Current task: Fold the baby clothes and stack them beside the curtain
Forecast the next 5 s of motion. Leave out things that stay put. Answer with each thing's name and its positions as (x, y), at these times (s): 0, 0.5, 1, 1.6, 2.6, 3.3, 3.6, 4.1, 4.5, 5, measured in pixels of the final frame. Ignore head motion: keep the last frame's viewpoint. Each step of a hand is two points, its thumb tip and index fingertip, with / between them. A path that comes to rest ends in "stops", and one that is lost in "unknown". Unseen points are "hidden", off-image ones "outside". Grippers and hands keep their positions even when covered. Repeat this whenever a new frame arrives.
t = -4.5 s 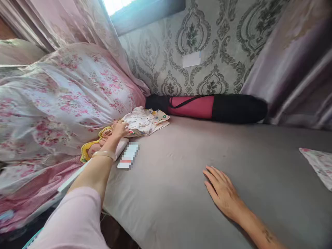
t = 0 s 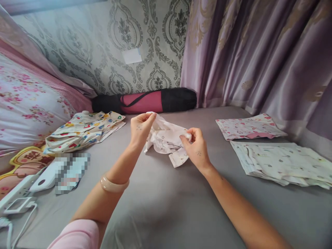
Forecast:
white baby wrap shirt with hippo print: (167, 138) (169, 142) (174, 160) (173, 159) (162, 152) (152, 140) (157, 122) (148, 124) (166, 126) (162, 137)
left hand: (156, 113)/(155, 118) (150, 119)/(149, 133) (154, 141)/(155, 136) (155, 139)/(155, 140) (134, 142)/(137, 136) (138, 111)/(139, 111) (127, 97)/(131, 101) (132, 100)/(134, 100) (136, 104)/(137, 106) (131, 113)/(134, 109)
right hand: (182, 136)/(186, 132) (190, 131)/(186, 131) (186, 140)/(186, 136) (186, 138)/(185, 138) (181, 122)/(183, 121) (179, 104)/(178, 101) (185, 102)/(183, 100) (183, 105)/(182, 104) (188, 100)/(184, 102) (193, 110)/(188, 105)

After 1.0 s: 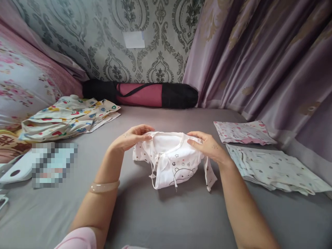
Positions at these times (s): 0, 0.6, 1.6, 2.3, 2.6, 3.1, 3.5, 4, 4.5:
white baby wrap shirt with hippo print: (172, 159) (171, 159) (162, 151) (154, 138) (161, 118) (150, 120) (168, 123) (165, 136) (142, 178)
left hand: (153, 138)/(154, 132) (154, 136)/(153, 137) (134, 139)/(137, 132) (142, 104)/(142, 104) (130, 86)/(134, 91) (135, 89)/(136, 91) (137, 95)/(138, 97) (133, 105)/(136, 100) (88, 108)/(94, 100)
right hand: (187, 140)/(186, 136) (187, 138)/(185, 138) (186, 121)/(188, 120) (190, 101)/(188, 98) (194, 100)/(192, 98) (191, 103)/(189, 101) (196, 98)/(191, 99) (203, 110)/(196, 104) (215, 123)/(205, 119)

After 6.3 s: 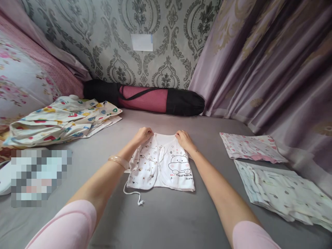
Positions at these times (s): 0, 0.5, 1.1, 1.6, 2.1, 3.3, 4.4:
left hand: (153, 134)/(153, 134) (150, 134)/(150, 133) (180, 143)/(182, 140) (184, 144)/(183, 140) (183, 149)/(185, 143) (178, 147)/(182, 142) (182, 148)/(183, 142)
right hand: (176, 135)/(175, 136) (179, 134)/(177, 132) (202, 167)/(209, 167) (212, 150)/(213, 149) (218, 157)/(214, 151) (186, 150)/(188, 143) (191, 148)/(190, 143)

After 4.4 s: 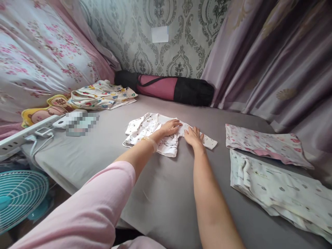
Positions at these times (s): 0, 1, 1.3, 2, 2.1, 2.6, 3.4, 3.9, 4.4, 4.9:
white baby wrap shirt with hippo print: (158, 134) (161, 135) (157, 133) (154, 132) (155, 133) (158, 134) (153, 130) (156, 130) (155, 130) (155, 127)
left hand: (178, 129)/(182, 125) (146, 127)/(148, 121) (130, 133)/(133, 129) (119, 105)/(119, 107) (121, 107)/(120, 108) (123, 109)/(123, 113) (134, 119)/(135, 121) (147, 143)/(146, 139) (145, 135)/(146, 137) (151, 141)/(152, 142)
right hand: (187, 130)/(189, 128) (187, 132)/(190, 128) (180, 118)/(178, 118) (151, 115)/(149, 116) (151, 115)/(149, 115) (140, 117)/(147, 114) (159, 129)/(157, 133) (154, 142)/(154, 138) (158, 125)/(157, 124) (148, 128)/(148, 124)

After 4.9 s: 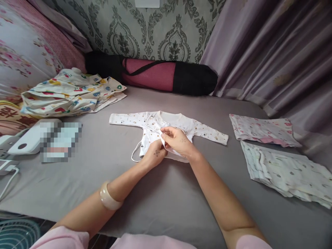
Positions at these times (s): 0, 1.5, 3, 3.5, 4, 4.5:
left hand: (166, 150)/(167, 151) (159, 123)/(164, 121) (165, 124)/(164, 120) (139, 114)/(138, 113) (121, 120)/(118, 117) (114, 109)/(117, 112)
right hand: (161, 136)/(159, 132) (170, 123)/(167, 120) (166, 125)/(166, 122) (168, 123)/(168, 117) (169, 123)/(165, 125) (151, 120)/(157, 113)

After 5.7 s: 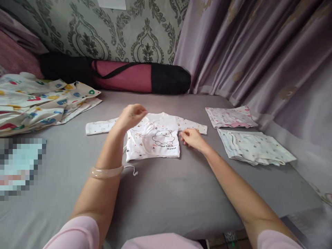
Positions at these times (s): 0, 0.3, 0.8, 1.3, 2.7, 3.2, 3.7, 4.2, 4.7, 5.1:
left hand: (147, 113)/(147, 114) (171, 140)/(173, 143) (174, 128)/(177, 131) (175, 128)/(180, 126) (124, 147)/(118, 152) (123, 148)/(118, 151) (130, 154)/(126, 159) (133, 156)/(135, 153) (119, 157)/(127, 162) (111, 152)/(118, 156)
right hand: (181, 133)/(179, 137) (174, 156)/(179, 153) (179, 151)/(176, 148) (182, 155)/(177, 148) (168, 147)/(166, 134) stops

